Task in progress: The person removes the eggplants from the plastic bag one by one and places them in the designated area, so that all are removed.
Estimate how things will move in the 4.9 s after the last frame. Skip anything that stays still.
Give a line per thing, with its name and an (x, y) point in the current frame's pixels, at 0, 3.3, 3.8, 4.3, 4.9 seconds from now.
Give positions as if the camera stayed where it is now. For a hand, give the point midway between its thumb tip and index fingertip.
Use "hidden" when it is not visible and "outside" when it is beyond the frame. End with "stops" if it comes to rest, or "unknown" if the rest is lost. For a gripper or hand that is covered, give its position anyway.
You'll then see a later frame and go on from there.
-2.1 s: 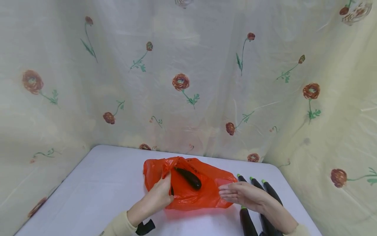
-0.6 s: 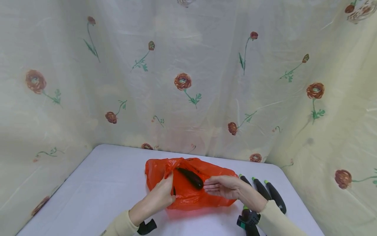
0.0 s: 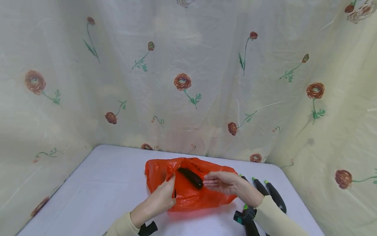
dark purple eggplant: (192, 178) (191, 181) (189, 182) (187, 184) (184, 187)
right hand: (208, 171) (195, 169) (193, 171) unknown

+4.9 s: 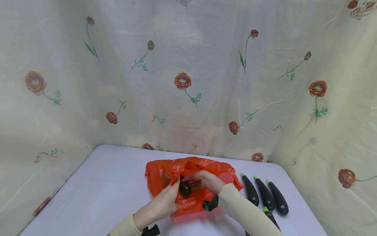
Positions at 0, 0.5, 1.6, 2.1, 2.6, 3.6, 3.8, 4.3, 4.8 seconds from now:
dark purple eggplant: (184, 187) (185, 187) (186, 186) (187, 188) (188, 190) (198, 192) (201, 191) (211, 196) (227, 202)
right hand: (187, 175) (189, 175) (192, 176) (193, 178) (196, 180) (207, 184) (210, 184) (219, 188) (233, 194)

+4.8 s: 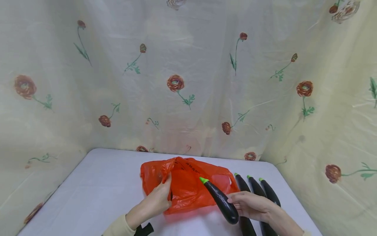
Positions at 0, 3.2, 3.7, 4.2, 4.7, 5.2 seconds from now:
dark purple eggplant: (221, 201) hidden (282, 227) stops

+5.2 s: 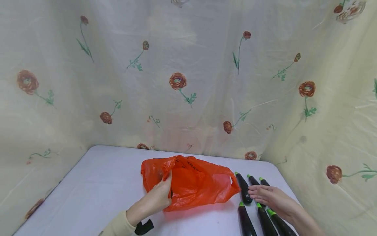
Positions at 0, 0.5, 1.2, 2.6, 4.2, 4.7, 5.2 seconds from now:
right hand: (251, 184) (234, 178) (206, 175) (182, 172) unknown

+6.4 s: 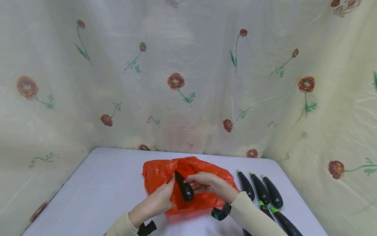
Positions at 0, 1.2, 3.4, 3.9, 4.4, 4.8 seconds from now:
dark purple eggplant: (184, 187) (202, 193) hidden (271, 191) (282, 188) (290, 188)
right hand: (190, 177) (208, 185) unknown

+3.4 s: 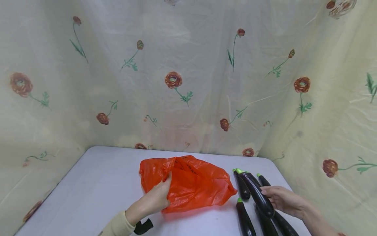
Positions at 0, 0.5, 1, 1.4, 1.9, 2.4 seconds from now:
dark purple eggplant: hidden (266, 190) (277, 187) (285, 186) (286, 190) hidden

